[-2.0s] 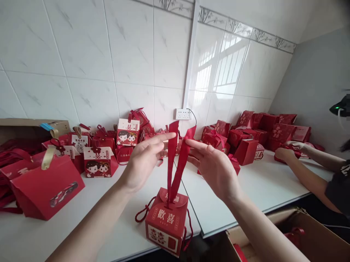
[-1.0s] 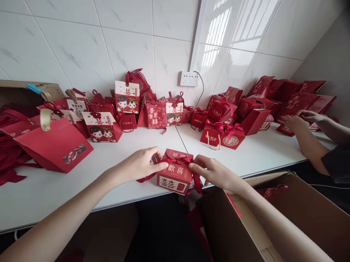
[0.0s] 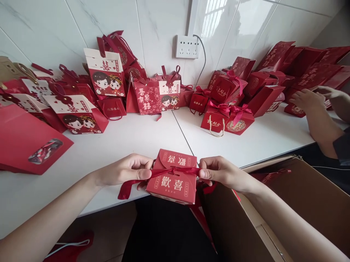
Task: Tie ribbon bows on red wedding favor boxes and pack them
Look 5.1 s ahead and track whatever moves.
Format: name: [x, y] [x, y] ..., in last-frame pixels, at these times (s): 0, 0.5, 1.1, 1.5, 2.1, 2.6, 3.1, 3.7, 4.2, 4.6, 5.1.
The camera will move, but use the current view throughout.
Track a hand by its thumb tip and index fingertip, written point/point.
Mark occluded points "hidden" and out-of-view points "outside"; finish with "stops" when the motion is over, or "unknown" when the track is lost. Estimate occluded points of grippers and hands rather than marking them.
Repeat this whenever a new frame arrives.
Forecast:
red favor box with satin ribbon and cord handles: [173, 176] [177, 176] [179, 179] [179, 181] [180, 181] [180, 183] [179, 183] [182, 180] stops
left hand: [157, 173]/[140, 178] [160, 167]/[144, 181] [159, 174]/[157, 172] [163, 165]/[148, 179] [154, 171]/[157, 172] [179, 159]/[177, 163] [182, 146]/[180, 149] [177, 153]/[175, 155] [182, 160]/[182, 167] [176, 153]/[183, 158] [177, 154]/[180, 166]
right hand: [197, 173]/[207, 180] [204, 166]/[211, 179] [182, 158]/[170, 159] [181, 158]/[174, 158] [180, 157]/[184, 153] [179, 159]/[178, 151] [178, 163]/[181, 139] [184, 159]/[185, 138] [185, 158]/[186, 144] [184, 157]/[183, 149] [186, 156]/[183, 152]

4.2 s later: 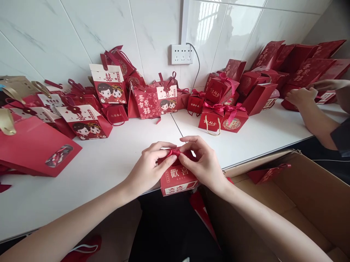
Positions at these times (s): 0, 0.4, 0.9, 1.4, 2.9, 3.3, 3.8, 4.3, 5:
red favor box with satin ribbon and cord handles: [178, 175] [177, 174] [177, 173] [178, 172] [179, 172] stops
left hand: [177, 156]/[178, 163] [172, 150]/[179, 155] [172, 151]/[176, 162] [171, 152]/[172, 166] [172, 152]/[173, 167] [168, 152]/[167, 168] [163, 156]/[165, 167] [167, 157]/[162, 167] [166, 161]/[159, 171]
right hand: [180, 155]/[180, 142] [179, 153]/[178, 146] [181, 153]/[178, 149] [188, 157]/[181, 160] [179, 154]/[178, 161] [184, 156]/[181, 160] [202, 153]/[200, 157] [183, 156]/[202, 169] [191, 156]/[200, 166]

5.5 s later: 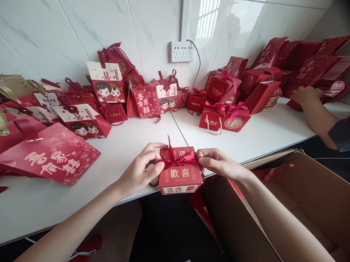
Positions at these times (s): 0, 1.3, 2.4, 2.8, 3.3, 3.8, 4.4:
red favor box with satin ribbon and cord handles: [180, 171] [180, 172] [180, 171] [181, 171] [178, 169] [168, 173] [163, 169]
left hand: [163, 161]/[157, 170] [179, 160]/[179, 164] [167, 160]/[157, 172] [165, 160]/[157, 171] [162, 157]/[153, 168] [148, 145]/[140, 135] [148, 124]/[151, 128]
right hand: [198, 156]/[205, 164] [201, 143]/[204, 149] [194, 157]/[203, 169] [196, 152]/[207, 163] [199, 153]/[207, 165] [206, 175]/[194, 177] [178, 185]/[180, 163]

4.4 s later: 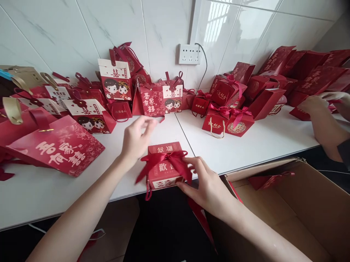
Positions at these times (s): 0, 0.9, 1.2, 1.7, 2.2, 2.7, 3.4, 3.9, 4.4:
red favor box with satin ribbon and cord handles: [166, 167] [167, 163] [168, 165] [170, 164] [170, 165] [171, 169] [173, 169] [171, 169] [170, 170]
left hand: [155, 123]/[156, 126] [156, 154]/[160, 153] [169, 154]/[166, 159] [168, 159]/[167, 161] [168, 160]/[168, 161] [168, 160]/[168, 161] [170, 160]/[170, 162] [157, 150]/[155, 148] [156, 154]/[148, 162]
right hand: [179, 183]/[182, 162] [159, 185]/[152, 183] [163, 191]/[152, 187] [163, 194]/[155, 196] [159, 209]/[158, 201] [185, 165]/[194, 177] [193, 183]/[208, 199] [199, 150]/[205, 171] [183, 156]/[191, 165]

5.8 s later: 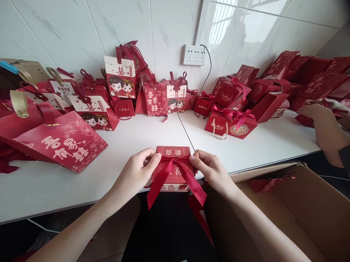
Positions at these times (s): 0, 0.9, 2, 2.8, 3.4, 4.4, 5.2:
red favor box with satin ribbon and cord handles: [173, 170] [173, 171] hidden outside outside [299, 233] [282, 230]
left hand: [161, 154]/[148, 166] [154, 149]/[142, 165] [243, 217]/[250, 224] [243, 172]/[244, 179] [237, 197]/[244, 200] [238, 198]/[245, 200] [229, 190]/[242, 195]
right hand: [190, 155]/[197, 169] [194, 179]/[193, 149] [227, 196]/[274, 161] [317, 226]/[337, 192] outside/[312, 203] [244, 243]/[275, 234] [280, 261]/[269, 239]

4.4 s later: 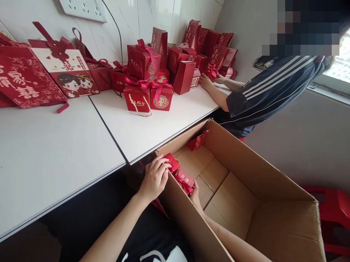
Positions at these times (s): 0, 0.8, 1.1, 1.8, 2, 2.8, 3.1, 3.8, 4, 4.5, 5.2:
red favor box with satin ribbon and cord handles: [185, 182] [174, 187] hidden hidden hidden hidden hidden hidden hidden hidden hidden
red floral gift bag with white lettering: hidden hidden hidden outside [34, 161] [11, 153] [15, 148] [17, 146] [17, 146] [18, 147] [17, 150]
left hand: [165, 170]/[171, 168] [135, 174]/[146, 173] unknown
right hand: [179, 199]/[196, 180] [204, 193]/[199, 182] unknown

